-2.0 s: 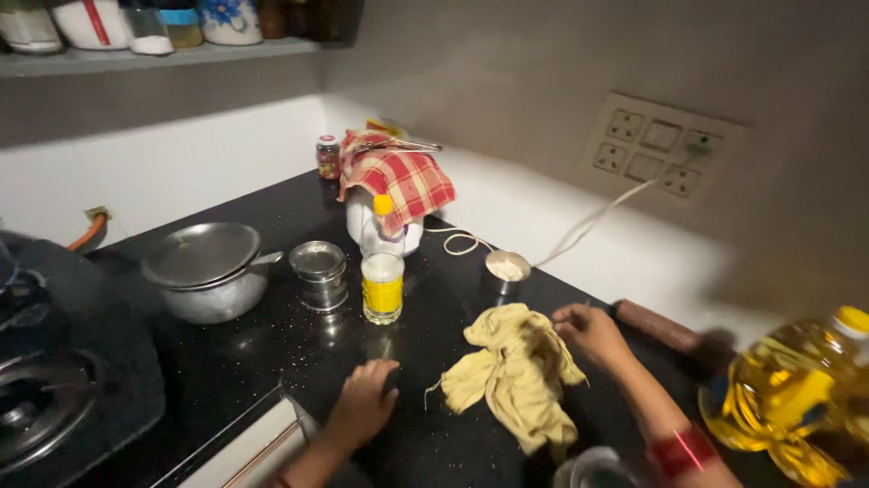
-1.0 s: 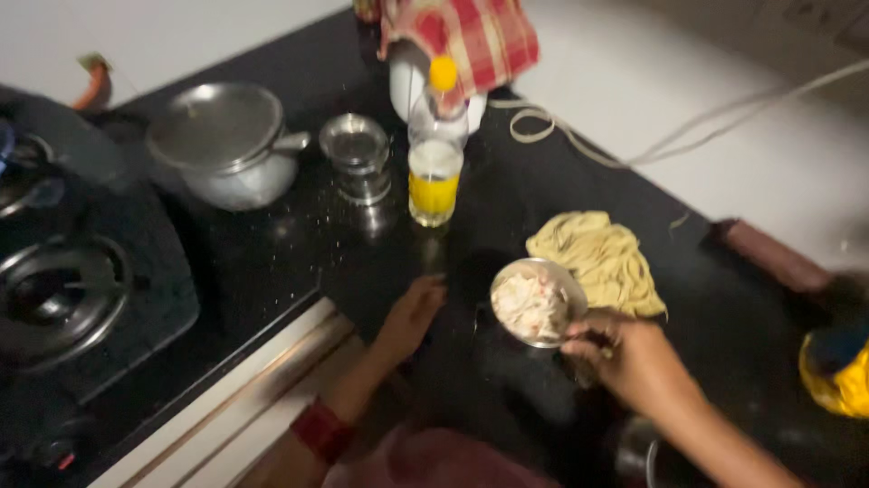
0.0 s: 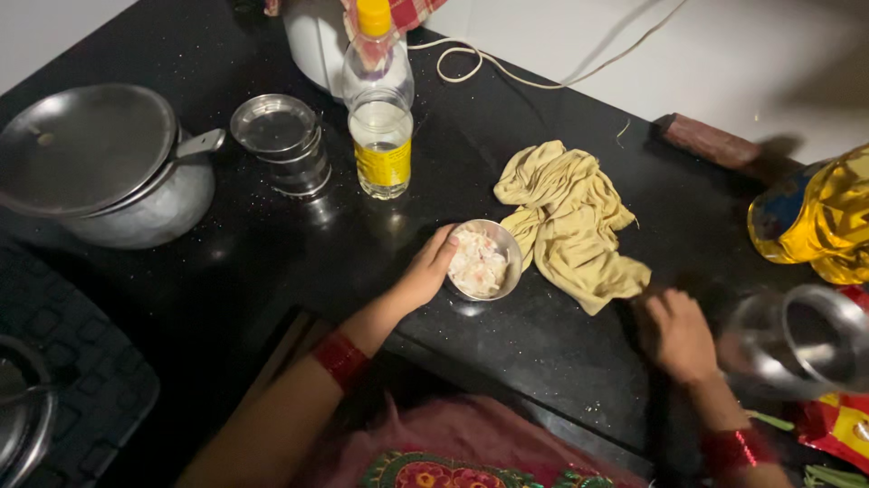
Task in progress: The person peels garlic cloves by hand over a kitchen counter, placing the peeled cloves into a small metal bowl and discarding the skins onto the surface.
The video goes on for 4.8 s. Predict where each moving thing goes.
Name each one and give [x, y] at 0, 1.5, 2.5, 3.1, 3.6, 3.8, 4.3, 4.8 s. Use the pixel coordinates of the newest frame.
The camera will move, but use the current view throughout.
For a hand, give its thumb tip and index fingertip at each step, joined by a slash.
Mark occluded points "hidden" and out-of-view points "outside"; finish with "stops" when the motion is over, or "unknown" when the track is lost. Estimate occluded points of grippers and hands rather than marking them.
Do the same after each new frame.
small steel bowl: [482, 262] [501, 255] [469, 206] stops
clump of garlic and skins: [477, 260] [529, 228] [575, 213] [575, 236] [579, 285] [573, 300] [592, 305] [587, 316]
left hand: [453, 237]/[460, 228] [472, 233]/[477, 218] [509, 252]/[509, 250] [500, 244]/[510, 236] [512, 247]/[510, 250] [535, 278]/[536, 281] [501, 252]/[518, 247] [490, 276]/[497, 272]
right hand: [638, 321]/[641, 301] [538, 224]/[532, 214] [578, 219]/[563, 210] [576, 239]/[563, 230] [580, 283]/[565, 276] [569, 299]/[557, 284] [604, 308]/[593, 293] [545, 274]/[544, 266]

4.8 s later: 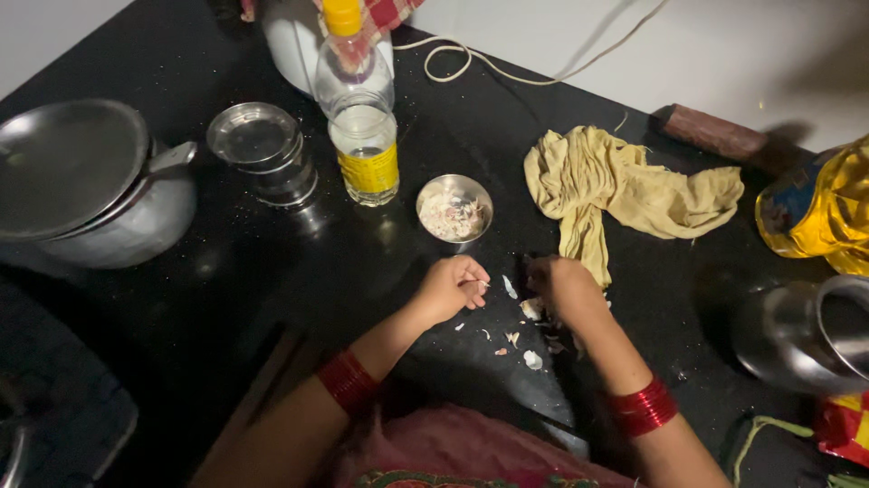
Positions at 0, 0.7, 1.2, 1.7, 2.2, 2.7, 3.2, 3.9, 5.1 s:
garlic clove: hidden hidden [466, 278] [462, 277] [456, 278] [444, 266] [436, 262] [440, 256] [444, 246]
left hand: [476, 284]/[483, 280] [458, 269]/[462, 270] [460, 277]/[464, 276] [463, 277]/[461, 277] [454, 281]/[444, 283] [439, 264]/[442, 265] [433, 256]/[434, 258] [440, 255]/[439, 253] [439, 249]/[439, 247]
right hand: [532, 281]/[531, 273] [492, 274]/[496, 267] [475, 276]/[476, 271] [465, 283]/[464, 280] [458, 282]/[453, 280] [445, 267]/[441, 267] [438, 267]/[430, 264] [446, 264]/[441, 257] [451, 247]/[448, 246]

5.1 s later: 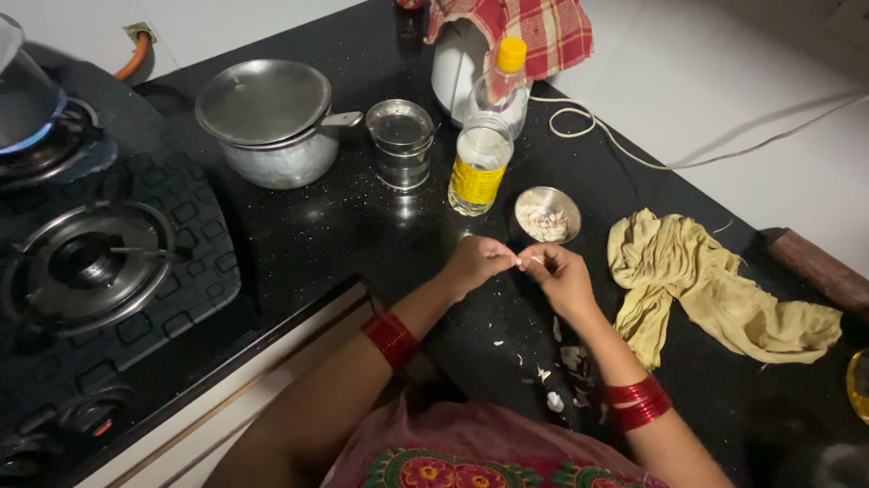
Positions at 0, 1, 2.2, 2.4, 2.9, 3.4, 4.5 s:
garlic clove: [519, 260] [520, 263] [531, 271] [527, 272] [536, 266] [531, 270] [530, 239]
left hand: [513, 261]/[513, 261] [515, 269]/[516, 269] [533, 275]/[538, 253] [535, 275]/[538, 240] [532, 272]/[533, 273] [515, 254]/[517, 255] [529, 241]/[525, 241]
right hand: [525, 262]/[522, 261] [529, 262]/[525, 258] [557, 281]/[553, 271] [535, 278]/[536, 269] [543, 267]/[541, 277] [540, 266]/[532, 280] [534, 239]/[532, 232]

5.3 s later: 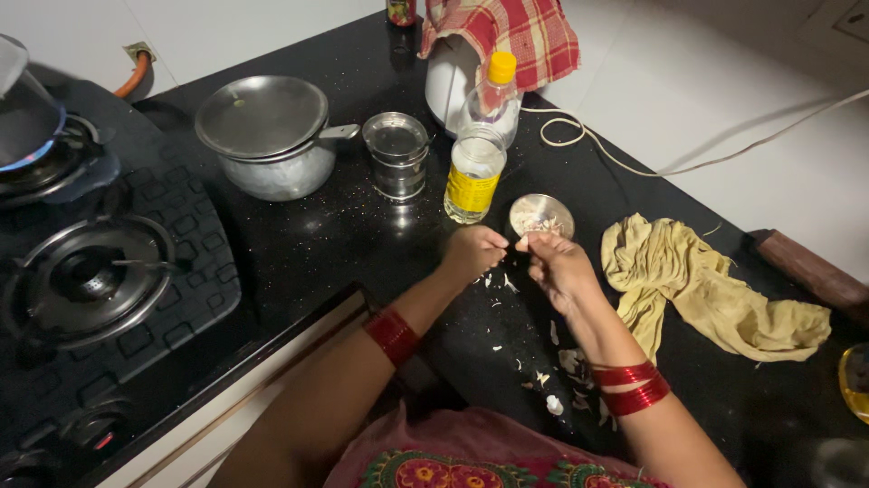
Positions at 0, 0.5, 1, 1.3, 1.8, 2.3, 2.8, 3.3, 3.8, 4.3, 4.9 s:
left hand: [506, 251]/[506, 245] [516, 245]/[516, 246] [520, 245]/[512, 245] [521, 241]/[513, 243] [518, 247]/[514, 244] [522, 247]/[512, 246] [509, 238]/[508, 246] [515, 236]/[514, 238] [514, 237]/[513, 241] [506, 234]/[503, 240] [533, 248]/[530, 248]

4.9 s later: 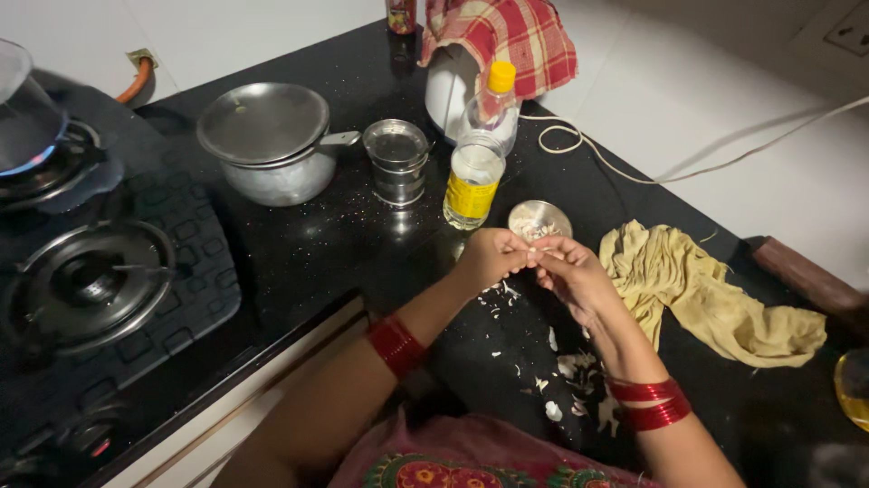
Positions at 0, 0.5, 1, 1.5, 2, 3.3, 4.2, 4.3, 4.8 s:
garlic clove: [531, 251] [535, 256] [534, 255] [577, 283] [578, 291] stops
left hand: [532, 257]/[529, 257] [531, 257]/[534, 258] [532, 258]/[522, 259] [494, 270]/[484, 273] [506, 318]/[513, 310] [499, 289]/[502, 288] [512, 283]/[510, 282] [515, 284]/[511, 283] [519, 286]/[512, 282]
right hand: [539, 254]/[537, 248] [541, 258]/[536, 254] [534, 256]/[527, 254] [582, 275]/[579, 279] [587, 332]/[579, 329] [523, 296]/[527, 291] [518, 284]/[515, 282] stops

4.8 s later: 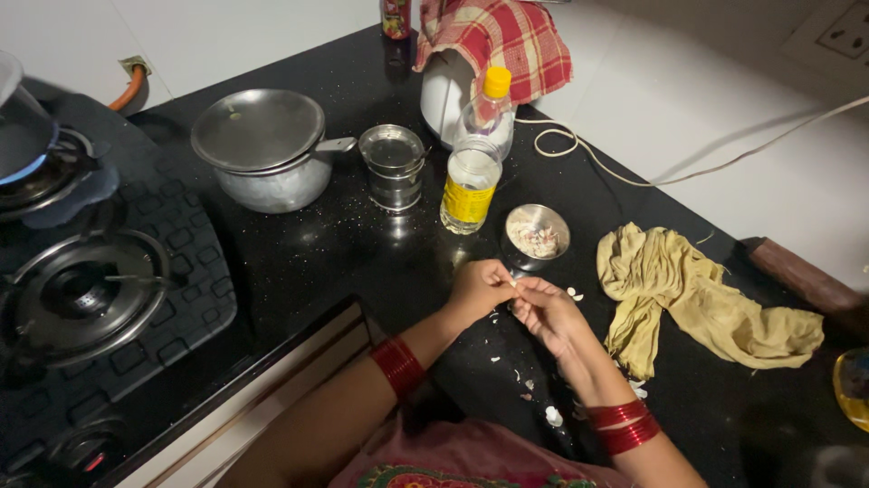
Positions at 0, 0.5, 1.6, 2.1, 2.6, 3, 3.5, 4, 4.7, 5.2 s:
garlic clove: [513, 282] [519, 274] [517, 260] [516, 258] [521, 288] [582, 296] [582, 296] hidden hidden hidden
garlic clove: hidden hidden hidden hidden hidden hidden [568, 322] [538, 293] [540, 285] [518, 286]
left hand: [517, 288]/[511, 284] [515, 271]/[515, 275] [513, 264]/[514, 262] [516, 263]/[516, 263] [484, 274]/[486, 271] [503, 277]/[517, 267] [531, 305]/[542, 294] [534, 292]/[532, 296] [492, 270]/[493, 258] [506, 289]/[508, 287]
right hand: [522, 285]/[518, 284] [525, 277]/[518, 273] [523, 263]/[522, 256] [522, 255]/[515, 258] [526, 286]/[527, 286] [596, 297]/[594, 290] [580, 337]/[583, 327] [542, 298]/[542, 289] [543, 289]/[541, 289] [524, 289]/[529, 288]

